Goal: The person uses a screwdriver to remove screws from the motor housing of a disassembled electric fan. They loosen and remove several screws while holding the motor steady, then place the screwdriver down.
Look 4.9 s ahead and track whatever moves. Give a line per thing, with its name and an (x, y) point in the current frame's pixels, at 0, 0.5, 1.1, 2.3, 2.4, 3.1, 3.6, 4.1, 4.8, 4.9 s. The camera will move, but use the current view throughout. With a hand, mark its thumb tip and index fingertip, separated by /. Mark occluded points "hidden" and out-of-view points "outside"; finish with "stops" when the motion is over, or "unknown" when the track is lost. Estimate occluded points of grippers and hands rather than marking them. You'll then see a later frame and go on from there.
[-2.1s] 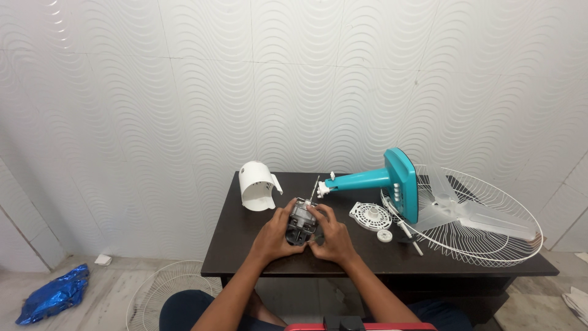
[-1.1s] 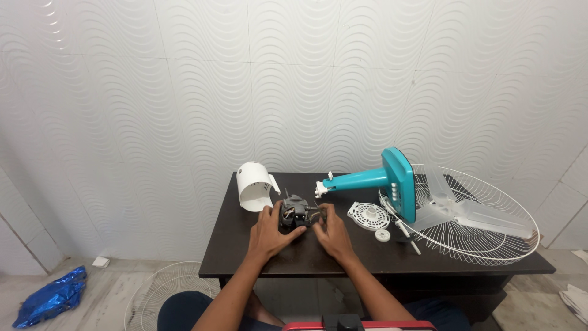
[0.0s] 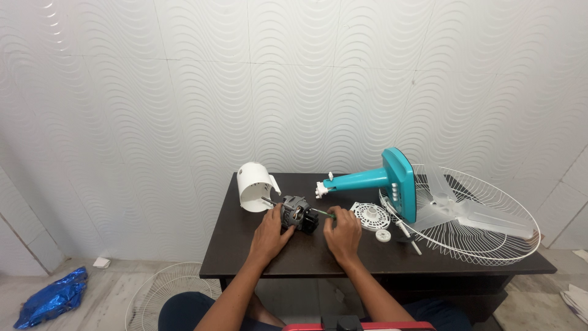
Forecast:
green-handled screwdriver: (328, 214) (328, 215) (325, 215) (317, 215) stops
right hand: (331, 217)/(330, 213) (331, 218)/(331, 216) (328, 218)/(328, 215) (319, 218)/(320, 214) (319, 218)/(321, 214) (319, 221)/(316, 213) stops

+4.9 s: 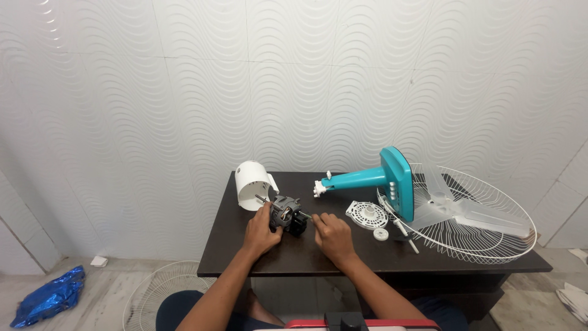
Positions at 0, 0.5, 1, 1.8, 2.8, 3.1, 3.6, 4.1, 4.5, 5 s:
grey metal fan motor: (287, 213) (288, 213) (289, 214) (283, 217) (271, 218) stops
green-handled screwdriver: (311, 216) (311, 218) (312, 216) (307, 222) (291, 223) stops
left hand: (280, 227)/(271, 202) (281, 228)/(272, 203) (283, 228)/(273, 202) (295, 234)/(274, 197) (278, 233)/(262, 200) stops
right hand: (316, 223)/(314, 216) (314, 222)/(315, 221) (314, 220)/(318, 220) (313, 229)/(312, 221) (294, 225)/(300, 231) (297, 233)/(299, 230) (296, 229)/(300, 232) (293, 224)/(296, 230) (297, 230)/(298, 228) (300, 232)/(299, 227)

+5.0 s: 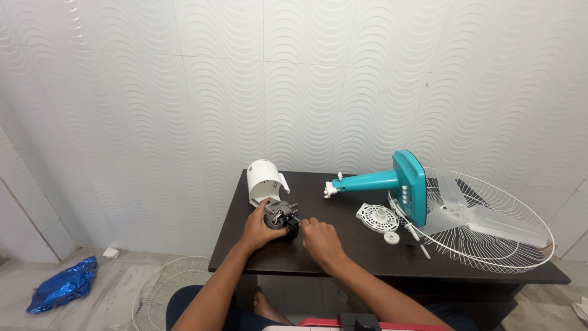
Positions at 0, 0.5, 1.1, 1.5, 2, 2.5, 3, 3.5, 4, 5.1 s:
grey metal fan motor: (279, 216) (278, 216) (278, 216) (283, 217) (294, 213) (304, 211) (307, 211) (305, 213) (302, 214) (299, 214)
green-handled screwdriver: (300, 221) (298, 220) (298, 220) (317, 222) (342, 220) (338, 222) (337, 221) (330, 222) (325, 222) (320, 222)
left hand: (286, 232)/(270, 198) (286, 231)/(270, 197) (286, 232)/(271, 197) (288, 235)/(274, 204) (295, 232)/(280, 201) (309, 229)/(290, 200) (310, 224)/(291, 201) (313, 229)/(291, 198) (310, 230)/(288, 198) (307, 229)/(286, 200)
right hand: (307, 232)/(306, 227) (299, 222)/(306, 228) (299, 223)/(302, 228) (315, 220)/(316, 227) (341, 222)/(337, 220) (335, 222)/(332, 217) (335, 223)/(336, 220) (332, 229)/(332, 222) (329, 230)/(327, 221) (329, 231)/(322, 219)

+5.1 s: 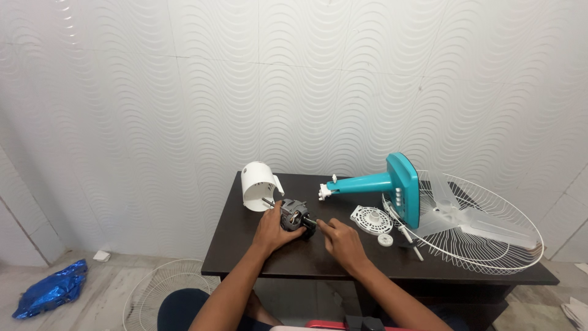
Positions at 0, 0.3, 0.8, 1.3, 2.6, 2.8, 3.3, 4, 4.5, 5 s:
green-handled screwdriver: (316, 223) (313, 224) (305, 220) (303, 219) (305, 223) (304, 223) (302, 226) (303, 230) (306, 229) (324, 226)
right hand: (325, 233)/(318, 221) (327, 236)/(316, 220) (319, 227)/(314, 223) (320, 232)/(311, 220) (308, 222)/(310, 228) (308, 224)/(310, 230) (303, 225)/(313, 235) (305, 224)/(312, 235) (308, 228)/(317, 237) (312, 227)/(317, 234)

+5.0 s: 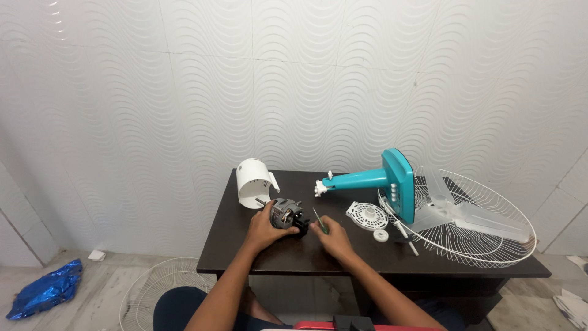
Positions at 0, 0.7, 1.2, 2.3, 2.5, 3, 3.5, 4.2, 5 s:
grey metal fan motor: (287, 214) (288, 212) (289, 207) (292, 214) (294, 215) (296, 217) stops
green-handled screwdriver: (322, 223) (322, 216) (324, 213) (324, 216) (324, 217) (327, 215) (323, 211) (319, 223) (317, 224)
left hand: (299, 233)/(274, 200) (296, 229)/(275, 196) (293, 219)/(272, 194) (301, 234)/(278, 196) (301, 237)/(280, 198) (301, 241)/(281, 201) (302, 238)/(282, 208) (304, 237)/(290, 201) (304, 238)/(290, 203)
right hand: (310, 225)/(315, 232) (309, 216)/(308, 220) (316, 213)/(309, 206) (312, 213)/(317, 222) (314, 213)/(317, 218) (317, 214)/(322, 213) (325, 212)/(326, 214) (315, 221)/(319, 223) (313, 223)/(318, 223)

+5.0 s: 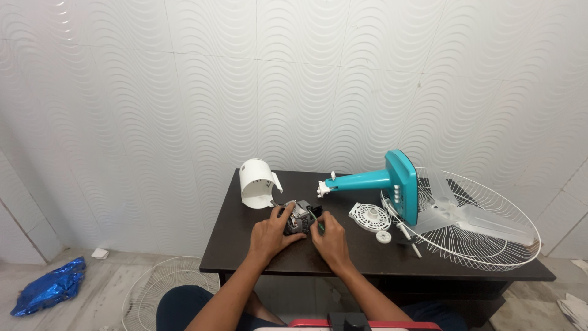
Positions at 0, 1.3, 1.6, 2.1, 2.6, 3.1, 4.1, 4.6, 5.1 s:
green-handled screwdriver: (318, 223) (318, 216) (321, 215) (339, 212) (330, 214) (330, 218) (323, 226) (313, 222) (313, 218)
right hand: (314, 222)/(319, 223) (318, 220)/(322, 221) (320, 218)/(323, 220) (336, 213)/(339, 207) (329, 215)/(330, 211) (327, 219)/(327, 215) (329, 232)/(326, 226) (326, 234)/(320, 220) (321, 225)/(321, 224)

